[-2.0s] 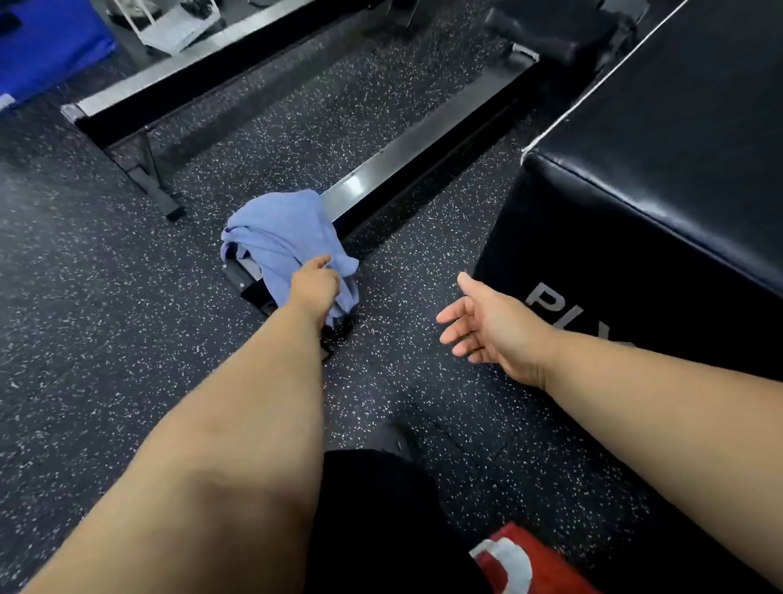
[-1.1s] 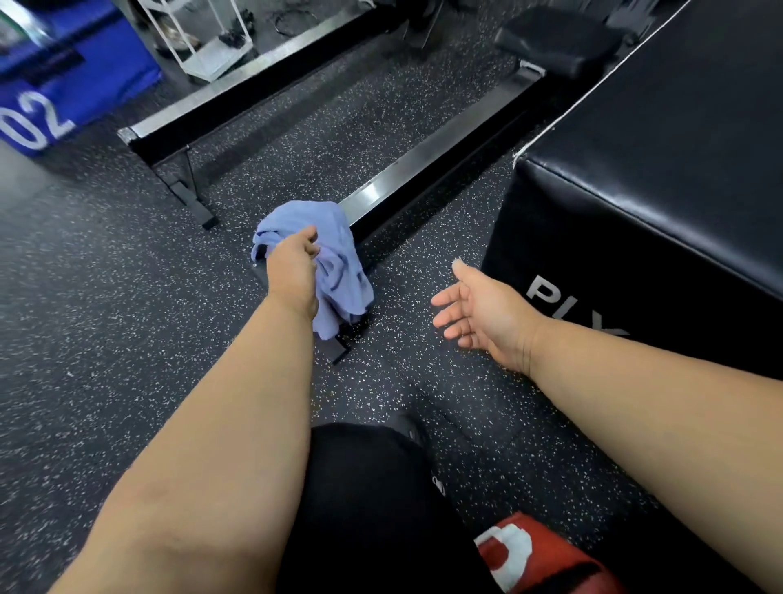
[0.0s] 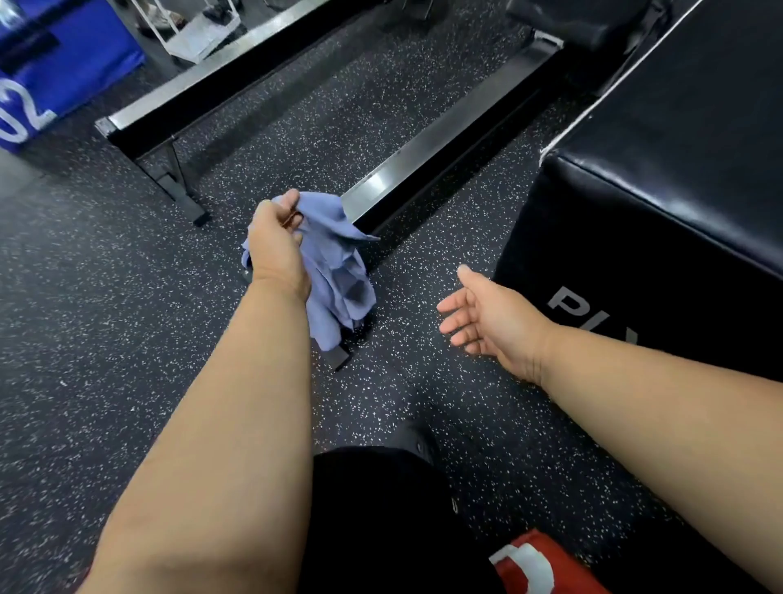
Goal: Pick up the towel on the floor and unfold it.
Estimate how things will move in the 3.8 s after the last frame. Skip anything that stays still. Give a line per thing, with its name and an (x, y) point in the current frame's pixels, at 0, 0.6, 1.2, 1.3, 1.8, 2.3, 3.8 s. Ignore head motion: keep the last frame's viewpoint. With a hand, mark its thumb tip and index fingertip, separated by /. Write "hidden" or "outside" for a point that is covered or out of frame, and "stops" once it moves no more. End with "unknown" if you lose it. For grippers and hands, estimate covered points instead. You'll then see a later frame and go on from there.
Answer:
light blue towel: (323, 245) (343, 217) (766, 529) outside hidden hidden hidden
left hand: (292, 208)/(308, 202) (192, 172)/(270, 111) unknown
right hand: (460, 267)/(439, 309) (525, 294)/(495, 320) outside outside unknown

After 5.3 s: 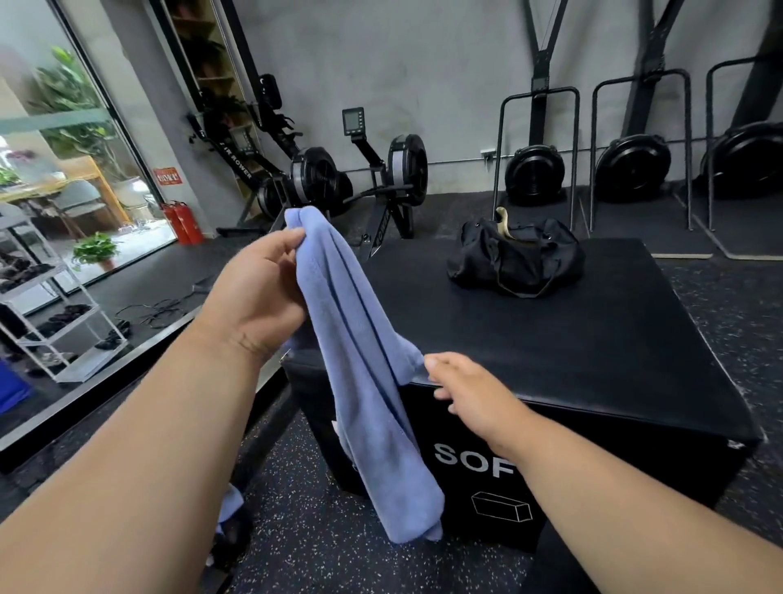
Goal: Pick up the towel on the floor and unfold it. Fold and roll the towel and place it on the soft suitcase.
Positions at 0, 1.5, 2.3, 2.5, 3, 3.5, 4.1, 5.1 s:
light blue towel: (363, 374) (435, 391) (428, 390) (424, 388) (366, 409) (411, 401) (511, 363) (526, 289)
left hand: (310, 238)/(326, 242) (354, 374)/(345, 364) (316, 360)/(300, 329) (310, 354)/(308, 340) (277, 346)/(291, 312) (284, 339)/(297, 322) (380, 289)/(390, 284) (436, 210)/(426, 226)
right hand: (430, 355)/(420, 362) (479, 297)/(462, 275) (498, 289)/(486, 274) (494, 287)/(485, 271) (456, 347)/(449, 321) (518, 314)/(511, 289) (622, 291)/(626, 273) (658, 221)/(665, 209)

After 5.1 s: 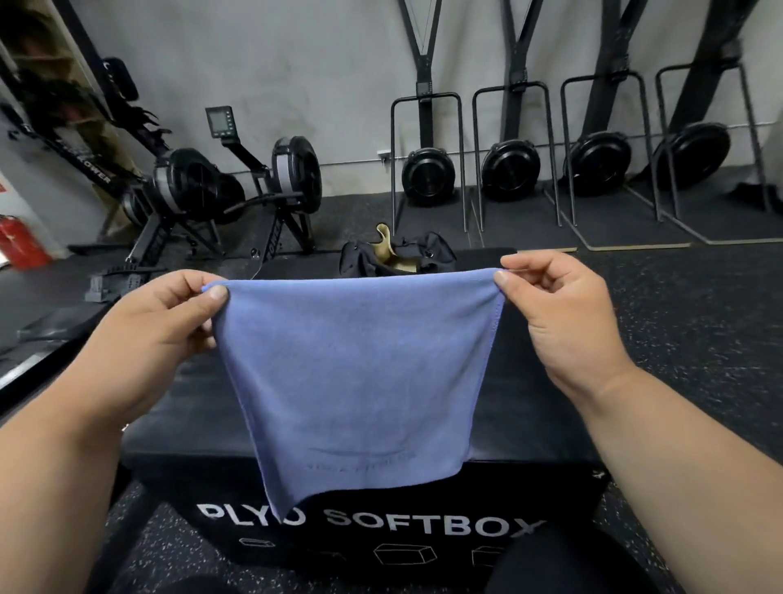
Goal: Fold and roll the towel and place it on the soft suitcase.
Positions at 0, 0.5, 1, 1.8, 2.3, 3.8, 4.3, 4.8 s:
light blue towel: (361, 377) (352, 403) (347, 404) (350, 404) (353, 403) (304, 494) (271, 545) (260, 560)
left hand: (228, 287)/(233, 298) (280, 322)/(267, 314) (280, 458)/(272, 476) (275, 463)/(268, 477) (296, 464)/(290, 486) (288, 458)/(280, 440) (268, 479)/(254, 468) (279, 511)/(254, 470)
right hand: (500, 277)/(506, 265) (420, 308)/(422, 298) (423, 442)/(436, 453) (439, 426)/(445, 433) (441, 442)/(448, 435) (314, 451)/(320, 439) (283, 463)/(285, 458) (295, 457)/(274, 459)

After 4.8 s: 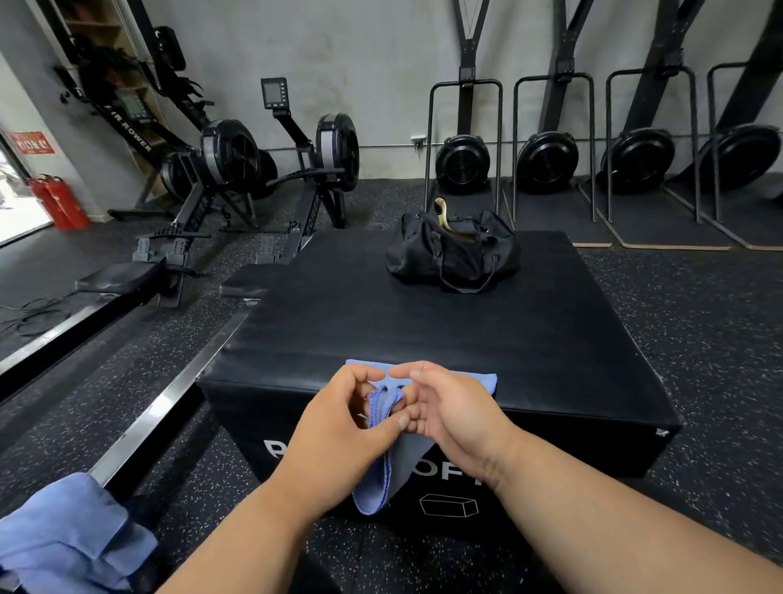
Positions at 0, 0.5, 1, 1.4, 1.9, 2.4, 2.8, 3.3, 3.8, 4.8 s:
light blue towel: (391, 453) (379, 423) (313, 444) (343, 409) (346, 343) (346, 335) (345, 324) (417, 357) (465, 354) (454, 362)
left hand: (408, 414)/(387, 378) (339, 405)/(344, 383) (310, 373)/(321, 348) (308, 327)/(324, 307) (324, 256)/(328, 233) (330, 230)/(329, 206) (323, 222)/(325, 199) (311, 304)/(311, 275) (362, 312)/(361, 297) (393, 387)/(391, 364)
right hand: (410, 377)/(388, 379) (478, 432)/(460, 412) (428, 434)/(422, 421) (366, 440)/(362, 420) (394, 447)/(396, 419) (395, 453)/(412, 426) (418, 423)/(433, 416) (537, 376)/(546, 370) (575, 329)/(567, 320) (540, 367)/(535, 352)

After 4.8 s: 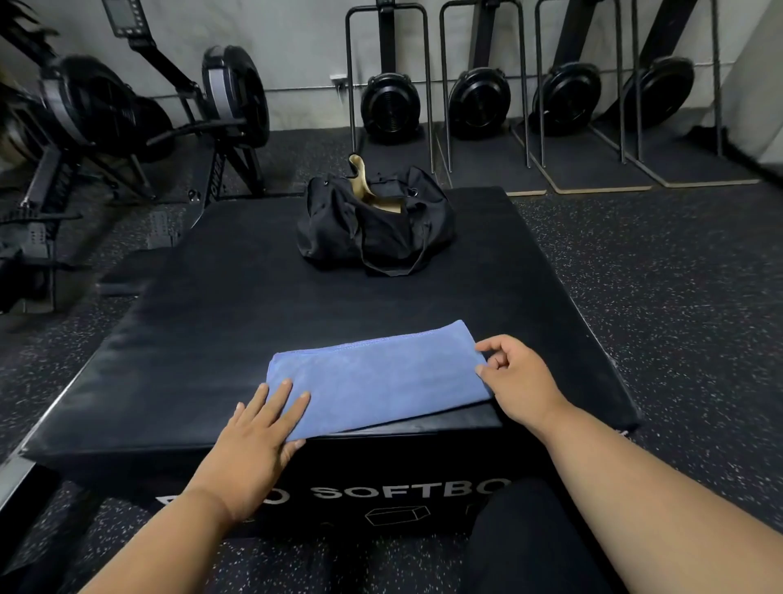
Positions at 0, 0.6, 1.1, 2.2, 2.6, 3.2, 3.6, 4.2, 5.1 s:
light blue towel: (379, 381) (378, 380) (381, 380) (375, 367) (394, 346) (397, 344) (399, 346) (407, 373) (411, 360)
left hand: (298, 433)/(301, 391) (358, 381)/(336, 345) (307, 380)/(291, 350) (322, 478)/(325, 408) (368, 440)/(361, 386) (370, 435)/(364, 395) (365, 414)/(363, 420) (362, 433)/(372, 434) (375, 377)/(363, 392)
right hand: (484, 371)/(477, 354) (392, 384)/(400, 342) (452, 351)/(465, 313) (450, 312)/(438, 299) (445, 288)/(447, 270) (387, 407)/(385, 362) (387, 440)/(384, 387) (419, 450)/(426, 441) (440, 386)/(450, 378)

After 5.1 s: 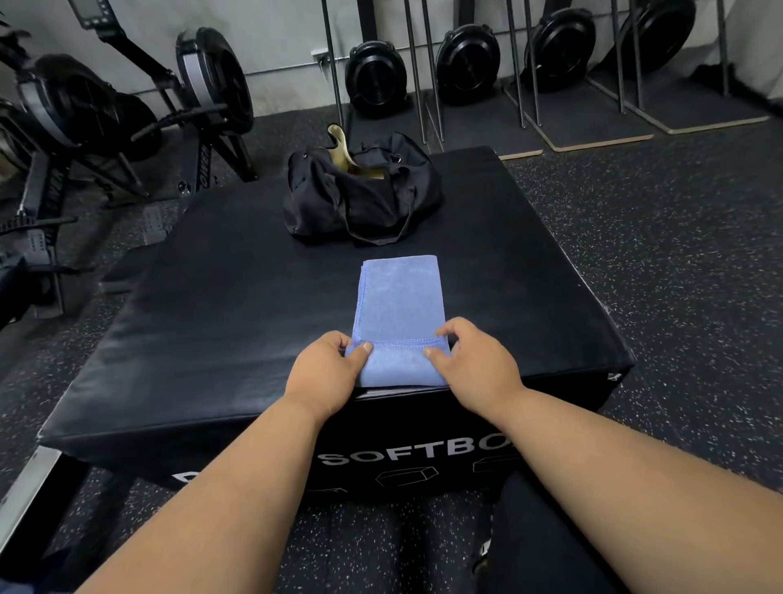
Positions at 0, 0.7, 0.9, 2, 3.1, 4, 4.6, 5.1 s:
light blue towel: (400, 322) (400, 322) (401, 324) (402, 328) (403, 323) (403, 332) (401, 345) (416, 339)
left hand: (365, 341)/(355, 357) (405, 393)/(399, 343) (395, 390)/(387, 341) (360, 330)/(357, 331) (398, 368)/(395, 317) (374, 372)/(381, 357) (358, 331)/(356, 328) (414, 340)/(400, 309)
right hand: (430, 345)/(440, 337) (438, 353)/(426, 338) (450, 367)/(427, 356) (447, 334)/(470, 364) (426, 374)/(431, 327) (444, 357)/(436, 346) (443, 322)/(442, 305) (439, 316)/(428, 303)

